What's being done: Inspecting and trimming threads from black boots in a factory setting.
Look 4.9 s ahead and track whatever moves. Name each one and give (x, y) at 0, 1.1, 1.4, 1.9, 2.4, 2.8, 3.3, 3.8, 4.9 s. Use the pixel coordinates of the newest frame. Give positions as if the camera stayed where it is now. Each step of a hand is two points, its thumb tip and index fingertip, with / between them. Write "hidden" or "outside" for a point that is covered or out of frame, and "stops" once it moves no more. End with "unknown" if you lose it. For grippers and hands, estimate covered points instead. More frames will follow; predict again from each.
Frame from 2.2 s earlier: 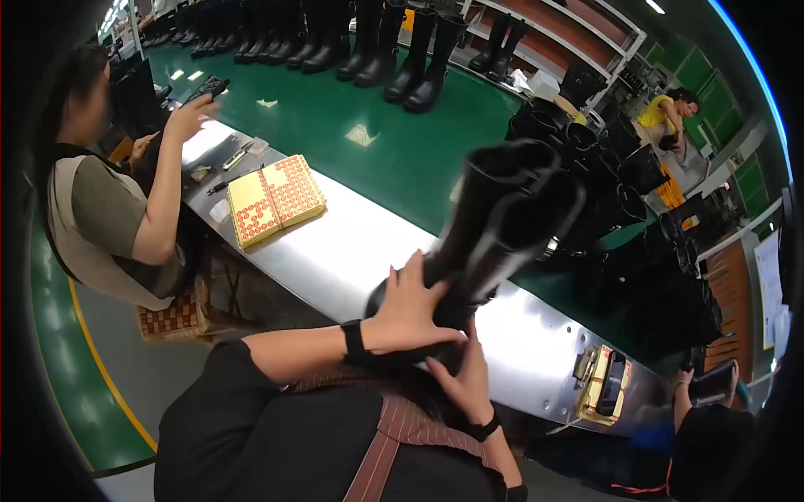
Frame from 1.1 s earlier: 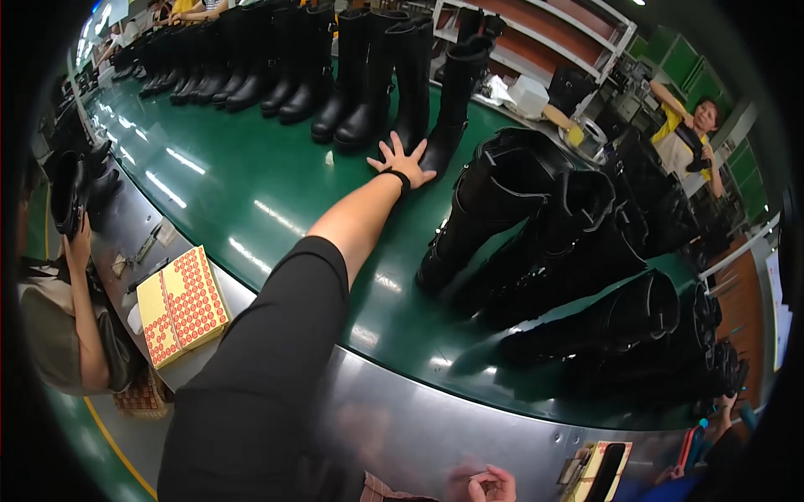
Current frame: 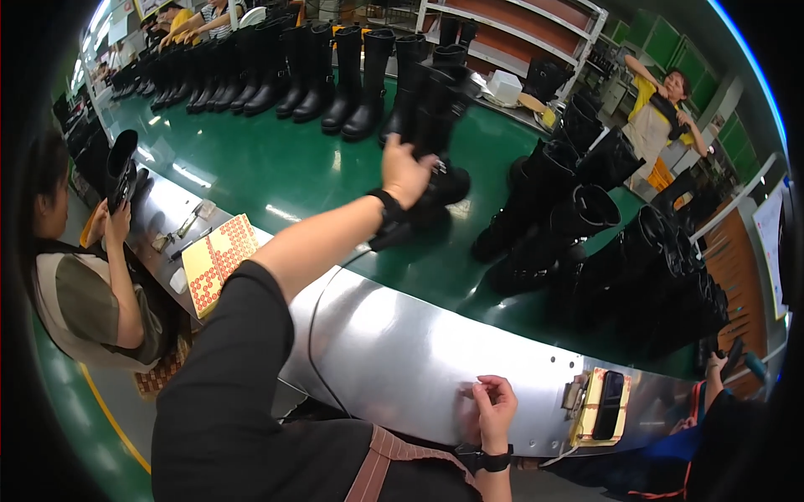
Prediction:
pair of tall black buckled boots: (433, 148) (290, 159) stops
tall black quilted boot: (528, 201) (528, 201) (525, 185) (446, 324) (426, 359) (439, 369) (398, 349) (385, 299) (394, 309)
tall black quilted boot: (559, 238) (559, 238) (541, 227) (491, 368) (572, 390) (579, 409) stops
left hand: (435, 158)/(418, 147) (523, 266)/(514, 210) (530, 226)/(519, 212) (440, 446)/(437, 374) (349, 424)/(328, 406) (386, 448)/(415, 437) (352, 397)/(330, 425) (359, 338)/(368, 316) (371, 388)/(385, 362)
right hand: (477, 385)/(481, 380) (488, 415)/(489, 410) (493, 426)/(495, 419) (417, 417)/(504, 370) (515, 418)/(530, 401) (514, 465)/(539, 453) (454, 383)/(464, 350) (401, 390)/(407, 380) (392, 377)/(391, 385)

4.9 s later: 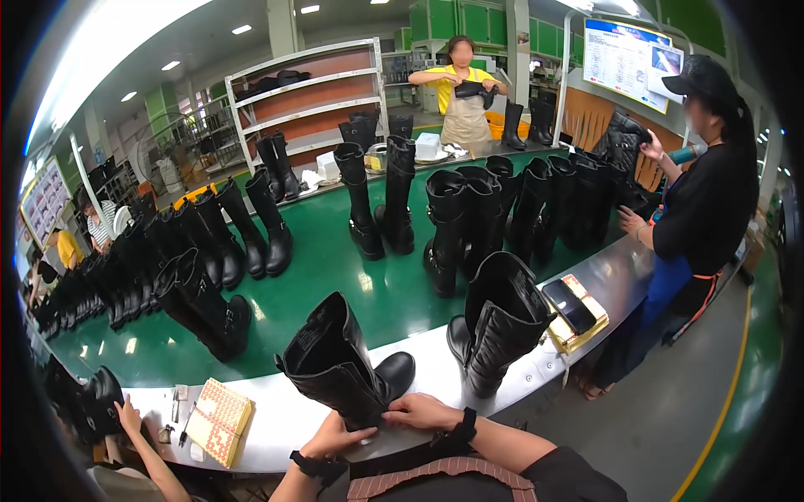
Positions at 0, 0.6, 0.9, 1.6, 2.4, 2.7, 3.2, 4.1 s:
tall black quilted boot: (345, 370) (343, 369) (343, 366) (334, 362) (288, 365) stops
tall black quilted boot: (498, 324) (498, 324) (498, 324) (498, 324) (483, 319) (452, 323) (451, 324) (430, 339)
left hand: (376, 433)/(372, 410) (375, 431)/(370, 408) (379, 426)/(372, 411) (372, 410)/(360, 392) (383, 419)/(374, 413) (437, 381)/(429, 383) (442, 381)/(442, 399) (306, 446)/(275, 403)
right hand: (384, 416)/(392, 424) (384, 416)/(392, 422) (384, 414)/(392, 422) (390, 402)/(376, 399) (463, 379)/(467, 363) (455, 387)/(452, 369) (453, 386)/(452, 370) (434, 398)/(432, 374)

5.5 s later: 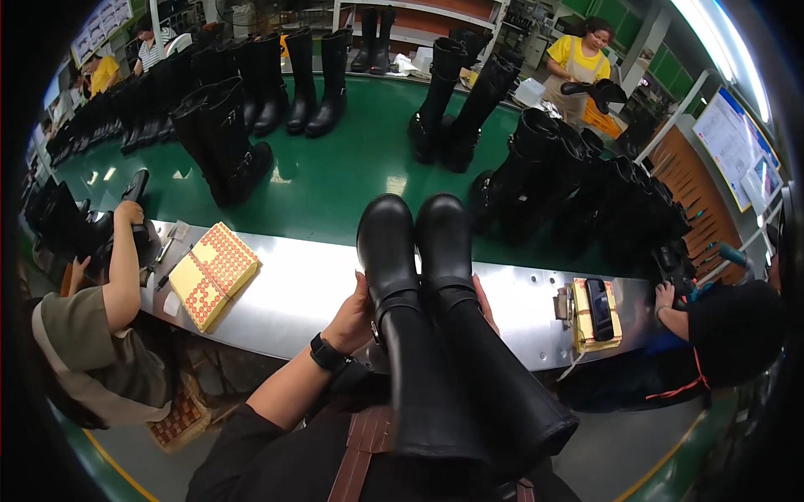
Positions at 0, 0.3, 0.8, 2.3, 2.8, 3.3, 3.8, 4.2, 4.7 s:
tall black quilted boot: (408, 326) (406, 350) (424, 219) (477, 300) (476, 265) (449, 254) (402, 254) (329, 176) (344, 85)
tall black quilted boot: (477, 333) (488, 352) (485, 229) (521, 349) (518, 294) (511, 270) (451, 270) (353, 159) (372, 87)
left hand: (356, 272)/(400, 279) (376, 286)/(415, 303) (376, 283)/(408, 281) (393, 299)/(422, 304) (414, 319)/(417, 292) (429, 330)/(423, 310) (418, 325)/(407, 292) (337, 202)/(329, 195) (368, 124)/(351, 118)
right hand: (455, 318)/(472, 274) (473, 315)/(457, 294) (493, 309)/(463, 294) (478, 361)/(481, 313) (463, 317)/(479, 287) (458, 338)/(472, 311) (424, 380)/(431, 333) (469, 349)/(472, 344) (467, 377)/(471, 366)

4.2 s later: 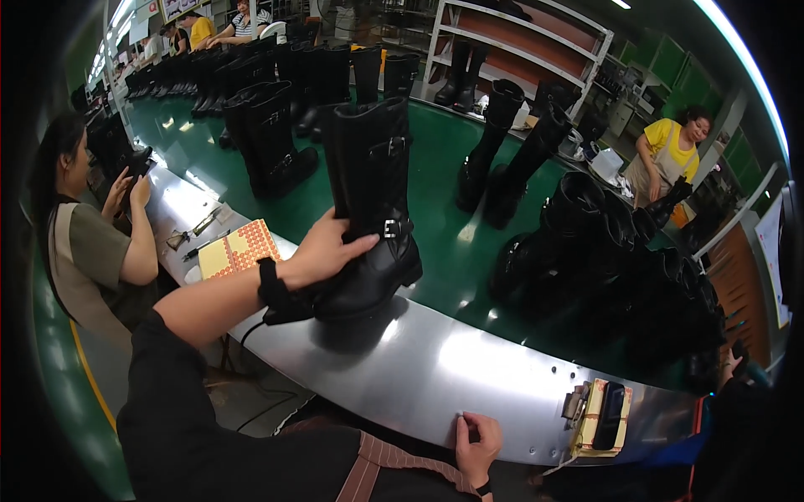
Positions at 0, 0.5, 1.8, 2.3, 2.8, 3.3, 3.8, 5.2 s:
tall black quilted boot: (368, 213) (419, 116) (409, 115) stops
tall black quilted boot: (400, 201) (449, 124) (439, 117) stops
tall black quilted boot with buckles: (487, 144) (487, 144) (452, 144) (328, 219) (463, 305) (359, 293) (361, 283) (429, 308)
tall black quilted boot with buckles: (525, 166) (525, 166) (477, 156) (368, 271) (522, 381) (585, 388) (585, 394) (589, 402)
left hand: (373, 240)/(369, 229) (436, 161)/(422, 151) (469, 169)/(459, 162) (322, 216)/(315, 212) (443, 404)/(446, 330) (342, 380)/(371, 368) (359, 377)/(355, 290) (396, 387)/(395, 305)
right hand: (462, 420)/(466, 416) (450, 444)/(458, 435) (463, 419)/(467, 418) (444, 426)/(450, 430) (401, 397)/(442, 360) (564, 411)/(571, 400) (550, 412)/(574, 405) (459, 415)/(465, 407)

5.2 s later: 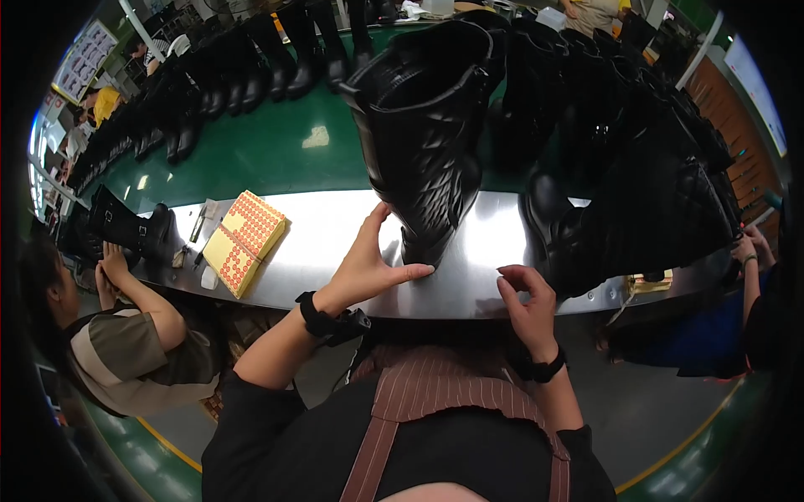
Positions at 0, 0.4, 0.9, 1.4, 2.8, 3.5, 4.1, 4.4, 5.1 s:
tall black quilted boot with buckles: (421, 151) (407, 147) (337, 175) (307, 173) (341, 211) (280, 226) (463, 154) (427, 120) (438, 128)
tall black quilted boot with buckles: (622, 226) (622, 226) (622, 226) (622, 226) (576, 237) (417, 242) (556, 171) (518, 139) (532, 139)
left hand: (432, 270)/(397, 194) (441, 256)/(428, 224) (408, 262)/(397, 237) (385, 258)/(380, 240) (409, 269)/(426, 246) (381, 253)/(396, 239) (400, 228)/(437, 227) (378, 222)/(419, 213) (382, 223)/(419, 212)
right hand: (504, 278)/(507, 268) (512, 302)/(515, 297) (466, 275)/(472, 233) (619, 325)/(655, 313) (521, 286)/(509, 262) (517, 231)/(493, 221) (518, 247)/(483, 238) (547, 257)/(512, 240) (553, 254)/(525, 238)

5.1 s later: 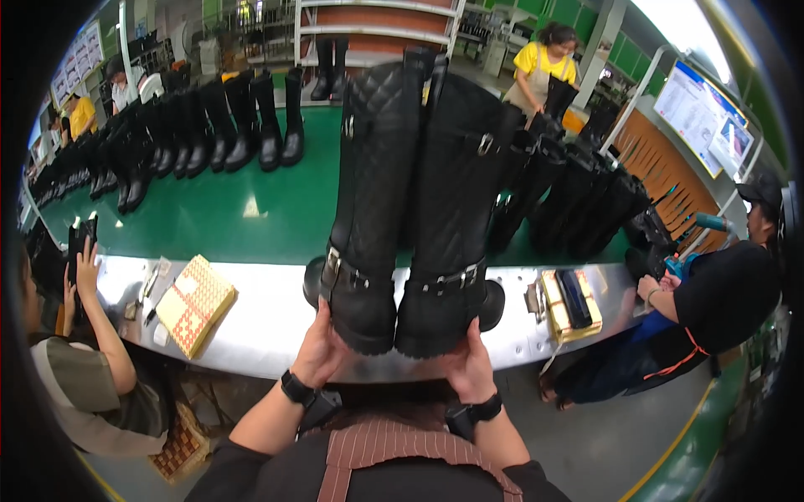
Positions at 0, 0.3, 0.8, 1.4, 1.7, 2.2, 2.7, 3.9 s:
tall black quilted boot with buckles: (371, 213) (373, 228) (344, 225) (507, 378) (536, 384) (503, 220) (453, 249) (401, 262)
tall black quilted boot with buckles: (452, 220) (456, 227) (419, 237) (506, 306) (534, 324) (525, 272) (513, 266) (467, 259)
left hand: (321, 297)/(353, 288) (322, 297)/(355, 290) (344, 304)/(363, 290) (357, 291)/(393, 302) (379, 311)/(400, 304) (373, 314)/(359, 265) (424, 369)/(430, 331) (397, 388)/(390, 328)
right hand: (474, 317)/(449, 306) (482, 318)/(456, 305) (419, 345)/(451, 295) (473, 345)/(461, 324) (503, 336)/(502, 313) (498, 286)/(511, 262) (476, 342)/(500, 315) (441, 382)/(478, 336)

